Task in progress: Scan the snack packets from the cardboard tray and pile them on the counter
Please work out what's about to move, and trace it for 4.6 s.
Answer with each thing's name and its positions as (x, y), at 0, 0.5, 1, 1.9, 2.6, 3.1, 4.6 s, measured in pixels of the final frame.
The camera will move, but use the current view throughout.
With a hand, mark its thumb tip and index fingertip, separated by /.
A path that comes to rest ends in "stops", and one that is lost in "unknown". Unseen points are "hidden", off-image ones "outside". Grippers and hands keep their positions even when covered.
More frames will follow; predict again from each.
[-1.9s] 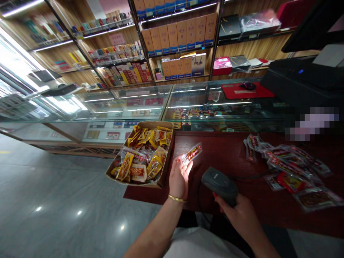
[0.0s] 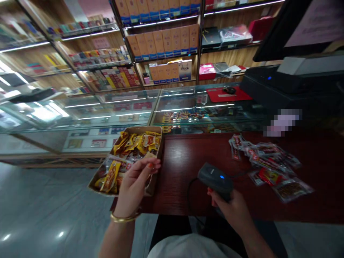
clear and red snack stick packet: (120, 162) (125, 162) (123, 154) (168, 164) (174, 168) stops
left hand: (151, 163)/(152, 159) (115, 168)/(123, 159) (119, 157)/(120, 158) (171, 164)/(166, 159) (171, 170)/(175, 162) (165, 169)/(175, 163) (165, 170)/(175, 164)

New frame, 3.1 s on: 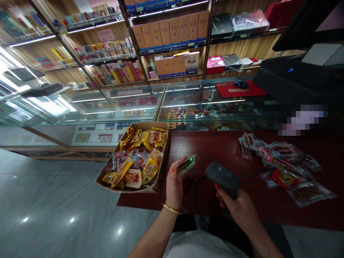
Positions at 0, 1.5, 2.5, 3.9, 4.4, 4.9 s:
dark grey handheld barcode scanner: (223, 178) (223, 179) (223, 179) (236, 181) (274, 193) (258, 186)
clear and red snack stick packet: (184, 166) (184, 167) (186, 167) (204, 158) (276, 149) hidden
left hand: (174, 167)/(183, 161) (173, 168)/(183, 162) (174, 170)/(185, 164) (196, 153)/(197, 148) (281, 154)/(281, 149) (257, 150)/(254, 140)
right hand: (216, 187)/(217, 196) (217, 188)/(217, 195) (217, 188)/(218, 195) (228, 189)/(228, 198) (260, 197)/(253, 202) (246, 193)/(242, 201)

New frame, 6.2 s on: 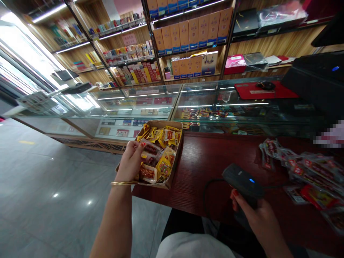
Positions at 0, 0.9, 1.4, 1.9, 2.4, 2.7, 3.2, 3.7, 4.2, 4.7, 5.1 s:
dark grey handheld barcode scanner: (243, 183) (243, 185) (250, 184) (248, 183) (249, 183) (248, 183) (249, 184) (250, 184) (278, 194) (300, 202) (284, 196)
clear and red snack stick packet: (150, 148) (193, 158) (205, 160) (204, 157) (204, 158) (204, 157) (204, 158) (206, 158) (263, 148) (295, 148) hidden
left hand: (146, 145)/(141, 149) (186, 156)/(187, 153) (203, 162)/(198, 155) (192, 158)/(199, 155) (194, 157)/(199, 156) (193, 157)/(199, 155) (192, 157)/(198, 156) (194, 157)/(201, 155) (254, 147)/(254, 145) (301, 150)/(295, 145) (264, 155)/(262, 144)
right hand: (233, 193)/(233, 199) (233, 195)/(229, 196) (241, 191)/(238, 197) (240, 190)/(236, 197) (241, 189)/(239, 200) (240, 189)/(239, 200) (240, 190)/(238, 199) (241, 191)/(240, 201) (266, 199)/(259, 203) (285, 205)/(276, 216) (272, 201)/(262, 209)

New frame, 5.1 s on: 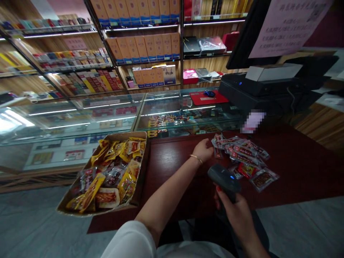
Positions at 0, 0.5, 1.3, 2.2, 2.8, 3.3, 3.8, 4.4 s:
dark grey handheld barcode scanner: (225, 180) (200, 175) (201, 177) (191, 185) (190, 187) (214, 181) (231, 183) (196, 180)
clear and red snack stick packet: hidden (92, 177) (136, 165) (164, 168) (161, 166) (195, 152) (228, 137) hidden
left hand: (212, 150)/(211, 141) (98, 179)/(102, 174) (125, 166)/(122, 167) (152, 173)/(155, 169) (150, 175)/(152, 172) (183, 152)/(182, 151) (222, 125)/(221, 127) (110, 180)/(114, 175)
right hand: (217, 187)/(215, 195) (192, 184)/(195, 189) (193, 187)/(195, 192) (187, 198)/(189, 204) (186, 199)/(188, 205) (206, 188)/(206, 195) (222, 189)/(220, 199) (189, 191)/(191, 196)

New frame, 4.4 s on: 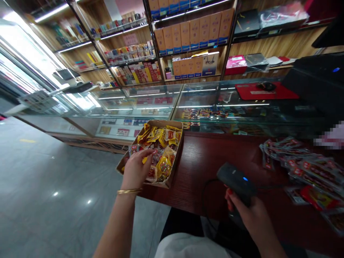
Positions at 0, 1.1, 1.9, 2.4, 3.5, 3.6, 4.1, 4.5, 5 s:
dark grey handheld barcode scanner: (236, 183) (234, 186) (240, 184) (240, 184) (312, 211) (314, 212) (255, 189) (238, 187) (242, 187)
clear and red snack stick packet: hidden (192, 156) (202, 164) (201, 162) (312, 148) (315, 150) hidden hidden hidden
left hand: (153, 156)/(156, 153) (184, 157)/(184, 153) (193, 162)/(194, 162) (192, 161)/(193, 160) (311, 150)/(311, 144) (314, 151)/(313, 144) (215, 156)/(218, 152) (155, 158)/(163, 152) (151, 150)/(147, 146)
right hand: (227, 192)/(226, 197) (226, 196)/(225, 200) (233, 193)/(233, 201) (234, 192)/(233, 202) (297, 213)/(282, 221) (295, 211)/(281, 220) (245, 198)/(242, 205) (229, 196)/(229, 203) (232, 196)/(232, 203)

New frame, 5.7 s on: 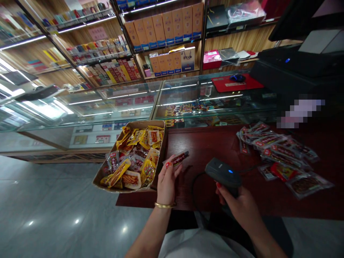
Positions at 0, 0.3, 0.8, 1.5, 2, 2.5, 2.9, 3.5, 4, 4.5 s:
dark grey handheld barcode scanner: (224, 175) (224, 175) (226, 176) (269, 188) (244, 179) (221, 174) (225, 174) (226, 176) (212, 184) (212, 186)
clear and red snack stick packet: (177, 159) (179, 159) (187, 157) (268, 131) hidden hidden hidden hidden hidden hidden
clear and red snack stick packet: hidden hidden hidden hidden hidden hidden (134, 160) (179, 162) (179, 158) (179, 157)
left hand: (172, 163)/(174, 157) (173, 164)/(175, 157) (179, 158)/(183, 154) (257, 130)/(269, 126) (209, 154)/(221, 143) (137, 167)/(143, 159) (127, 163)/(131, 159) (175, 164)/(180, 162) (176, 158)/(181, 159) (176, 157)/(180, 158)
right hand: (217, 184)/(218, 193) (217, 183)/(218, 193) (220, 184)/(220, 192) (256, 194)/(250, 202) (232, 188)/(230, 194) (212, 184)/(213, 190) (216, 184)/(217, 190) (218, 187)/(219, 192) (210, 196)/(206, 189) (211, 198)/(206, 188)

